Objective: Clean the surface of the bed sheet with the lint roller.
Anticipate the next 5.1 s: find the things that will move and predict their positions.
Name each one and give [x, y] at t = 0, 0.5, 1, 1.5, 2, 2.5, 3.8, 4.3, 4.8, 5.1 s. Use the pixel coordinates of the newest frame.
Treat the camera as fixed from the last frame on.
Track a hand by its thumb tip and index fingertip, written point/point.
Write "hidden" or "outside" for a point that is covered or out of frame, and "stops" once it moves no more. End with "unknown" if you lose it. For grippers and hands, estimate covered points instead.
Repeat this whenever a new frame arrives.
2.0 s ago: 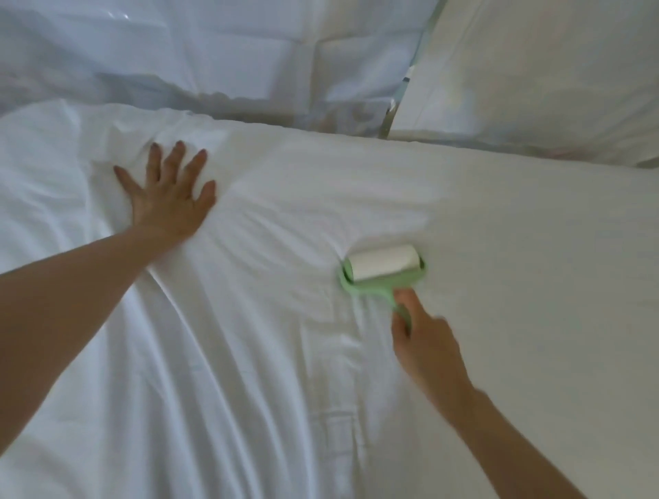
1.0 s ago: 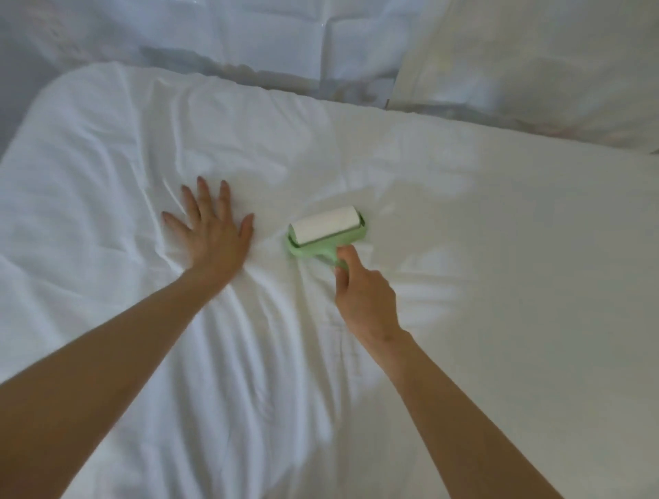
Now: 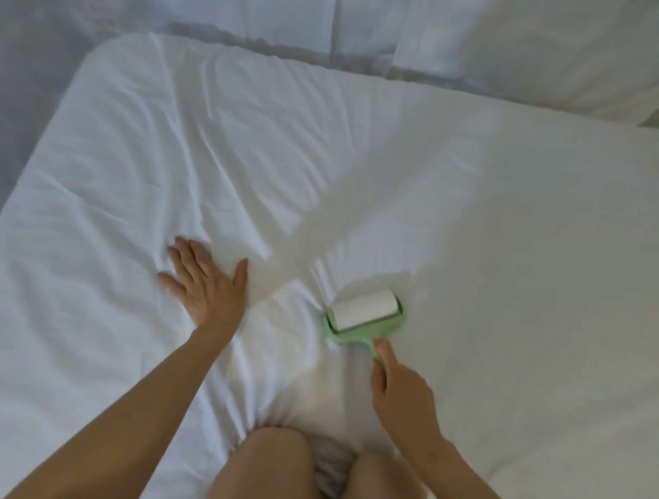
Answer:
green lint roller: [366, 322] [320, 265] [329, 287] [329, 312] [278, 300] [268, 269] [263, 152] [281, 244] [255, 92] [263, 142]
left hand: [242, 262]/[189, 243] [202, 255]/[185, 271] [98, 283]/[93, 302] [160, 249]/[143, 267] [140, 251]/[122, 270] [155, 309]/[137, 326] [225, 158]/[236, 142] [184, 133]/[186, 112] [182, 138]/[181, 113] [180, 140]/[178, 112]
right hand: [373, 367]/[370, 353] [333, 288]/[332, 266] [339, 316]/[340, 293] [337, 343]/[340, 315] [290, 328]/[294, 306] [283, 288]/[283, 275] [273, 167]/[271, 158] [281, 260]/[285, 234] [261, 106]/[263, 93] [261, 166]/[268, 162]

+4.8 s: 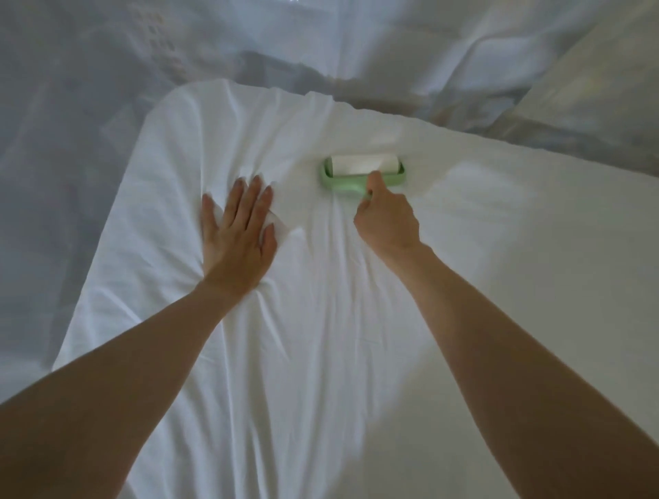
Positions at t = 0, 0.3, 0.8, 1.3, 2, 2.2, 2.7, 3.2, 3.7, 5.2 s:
green lint roller: [364, 176] [373, 250] [349, 118] [366, 237] [354, 184] [355, 181] [355, 189] [350, 170] [344, 145] [239, 164]
white bed sheet: [371, 314] [371, 314] [371, 314] [371, 314] [348, 300] [348, 297] [348, 292] [345, 289] [353, 302] [353, 302]
left hand: [267, 226]/[264, 190] [263, 227]/[262, 189] [261, 227]/[254, 189] [261, 225]/[256, 190] [140, 145]/[110, 155] [121, 135]/[105, 144] [94, 157]/[82, 167] [142, 99]/[124, 96] [260, 150]/[258, 117] [159, 209]/[153, 181]
right hand: [372, 198]/[370, 174] [375, 289]/[376, 272] [355, 140]/[362, 113] [368, 280]/[369, 264] [358, 219]/[360, 197] [360, 215]/[363, 196] [363, 215]/[362, 201] [359, 195]/[357, 178] [351, 167]/[349, 149] [254, 195]/[251, 169]

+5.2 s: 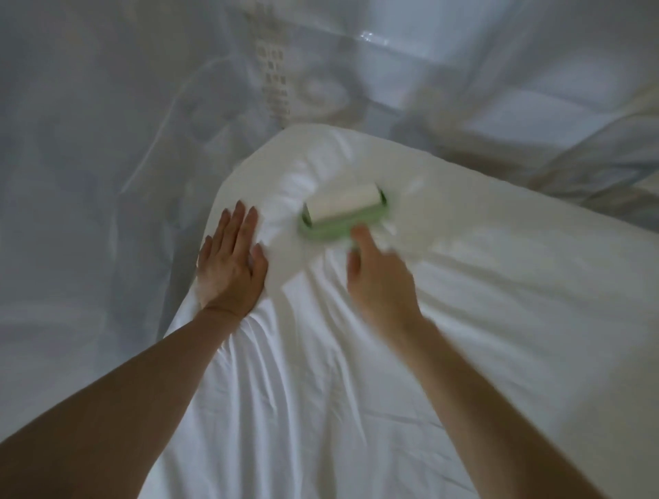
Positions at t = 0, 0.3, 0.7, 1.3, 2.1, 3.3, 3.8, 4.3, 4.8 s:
green lint roller: [345, 216] [369, 293] [330, 177] [365, 305] [415, 493] [267, 453] outside [282, 486] [257, 440]
white bed sheet: [402, 345] [402, 345] [402, 345] [402, 345] [402, 345] [408, 412] [405, 434] [396, 471] [396, 471]
left hand: [256, 244]/[252, 213] [256, 242]/[251, 211] [257, 242]/[250, 209] [258, 240]/[247, 205] [325, 448]/[332, 399] [89, 440]/[84, 438] [128, 440]/[134, 408] [151, 498]/[132, 439] outside/[120, 451]
right hand: [356, 250]/[354, 221] [378, 338]/[375, 319] [340, 204]/[342, 172] [373, 340]/[377, 311] outside [278, 496]/[284, 456] outside outside/[293, 487] [270, 477]/[274, 425]

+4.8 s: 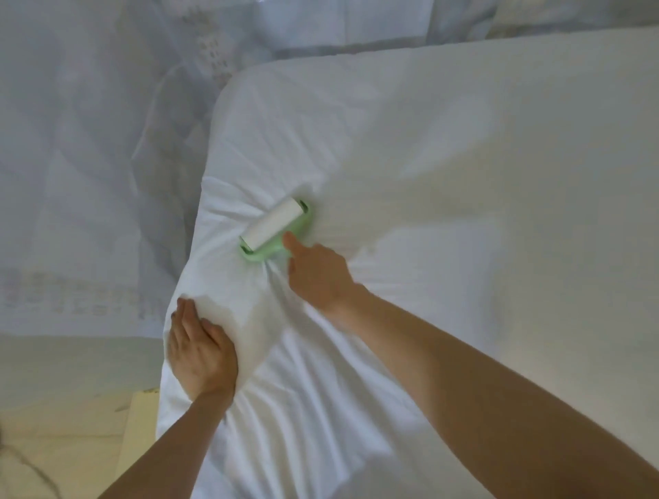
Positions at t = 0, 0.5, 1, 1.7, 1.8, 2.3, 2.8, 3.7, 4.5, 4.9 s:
green lint roller: [277, 230] [360, 317] [256, 239] [371, 344] [345, 358] [200, 271] [298, 351] [256, 322] [299, 353] [341, 396]
left hand: [200, 323]/[186, 305] [207, 319]/[189, 300] [206, 347]/[179, 333] [183, 355]/[173, 336] [171, 358]/[174, 345] [173, 359]/[174, 341] [173, 360]/[176, 339] [171, 349]/[171, 330] [190, 354]/[172, 343] [190, 354]/[171, 346]
right hand: [296, 253]/[286, 222] [393, 359]/[378, 333] [277, 259]/[267, 232] [410, 373]/[387, 351] [383, 380]/[364, 361] [224, 293]/[209, 265] [334, 391]/[321, 370] [281, 344]/[269, 317] [332, 383]/[313, 351] [377, 436]/[356, 398]

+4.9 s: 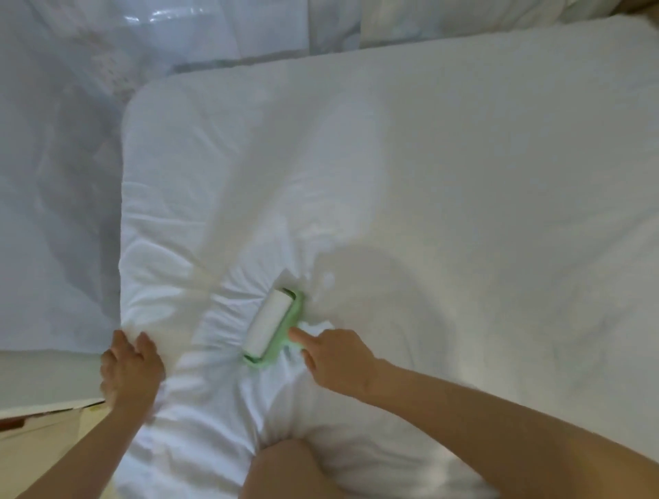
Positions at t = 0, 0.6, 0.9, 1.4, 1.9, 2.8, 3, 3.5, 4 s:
green lint roller: [275, 328] [268, 308] [400, 295] [362, 295] [520, 246] [608, 249] [612, 220] [609, 185] [595, 219]
left hand: [138, 337]/[117, 337] [211, 303]/[209, 303] [260, 332]/[213, 318] [320, 347]/[282, 279] [320, 351]/[285, 278] [410, 268]/[396, 214] [498, 262]/[493, 198] [490, 261]/[479, 191] [493, 260]/[481, 190]
right hand: [306, 348]/[288, 328] [301, 311]/[278, 296] [434, 288]/[409, 278] [396, 282]/[369, 276] [543, 242]/[515, 241] [657, 245]/[626, 237] [634, 265]/[621, 229] [590, 202]/[582, 206] [582, 235]/[571, 242]

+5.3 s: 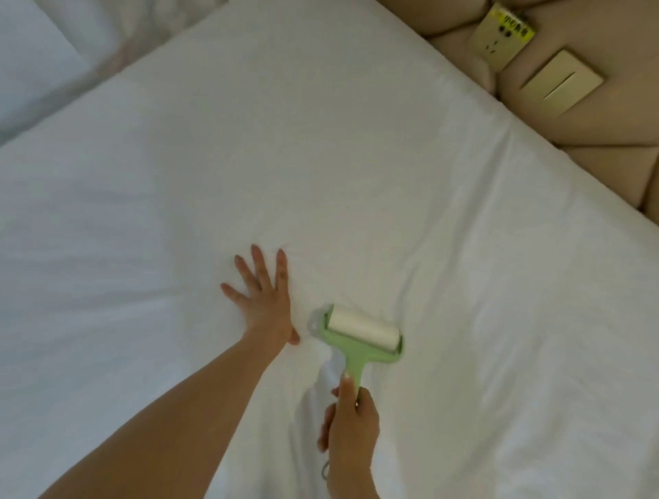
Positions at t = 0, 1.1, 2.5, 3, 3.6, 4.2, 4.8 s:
green lint roller: [360, 341] [441, 273] [550, 158] [536, 278] [594, 217] [535, 307] [605, 183]
left hand: [302, 335]/[270, 252] [370, 294]/[339, 218] [374, 298]/[351, 219] [402, 283]/[370, 209] [459, 299]/[479, 221] [462, 298]/[483, 220] [456, 295]/[478, 222]
right hand: [351, 376]/[332, 397] [431, 285]/[404, 315] [536, 171]/[527, 193] [534, 304]/[527, 331] [583, 230]/[567, 250] [527, 317]/[502, 341] [588, 200]/[577, 216]

